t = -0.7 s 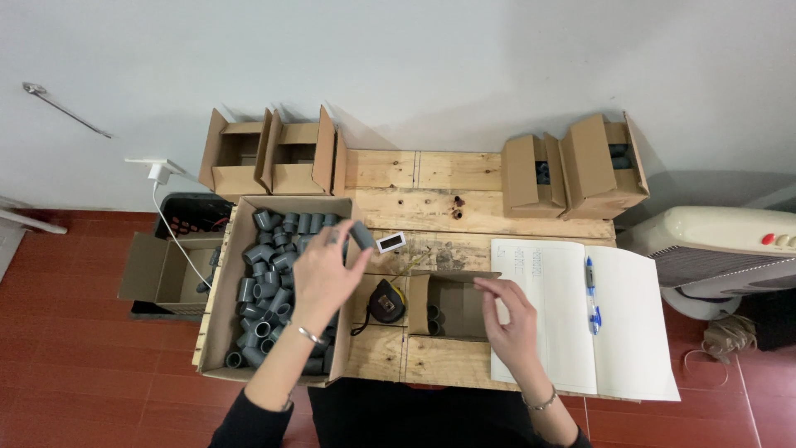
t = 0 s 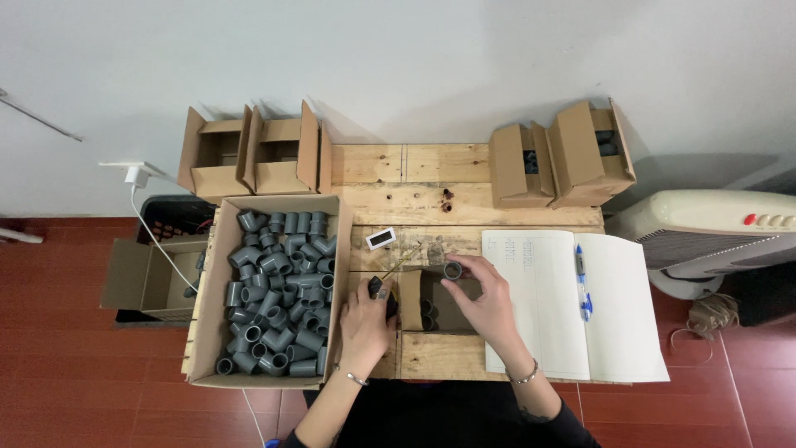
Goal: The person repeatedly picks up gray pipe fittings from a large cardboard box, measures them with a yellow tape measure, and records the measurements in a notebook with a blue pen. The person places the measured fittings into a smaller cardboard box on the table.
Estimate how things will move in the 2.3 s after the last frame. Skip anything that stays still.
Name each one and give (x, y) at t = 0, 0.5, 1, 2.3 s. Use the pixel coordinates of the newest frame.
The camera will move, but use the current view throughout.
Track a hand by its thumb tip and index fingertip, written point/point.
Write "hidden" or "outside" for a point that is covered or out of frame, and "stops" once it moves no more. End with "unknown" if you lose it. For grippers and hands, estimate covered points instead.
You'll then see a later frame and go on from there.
yellow and black tape measure: (383, 296) (409, 320) (414, 328) (414, 328)
left hand: (393, 321)/(390, 284) (419, 336)/(421, 296) (423, 341)/(427, 303) (423, 342)/(427, 303)
right hand: (443, 282)/(449, 259) (455, 279)/(459, 257) (461, 274)/(465, 251) (461, 272)/(465, 251)

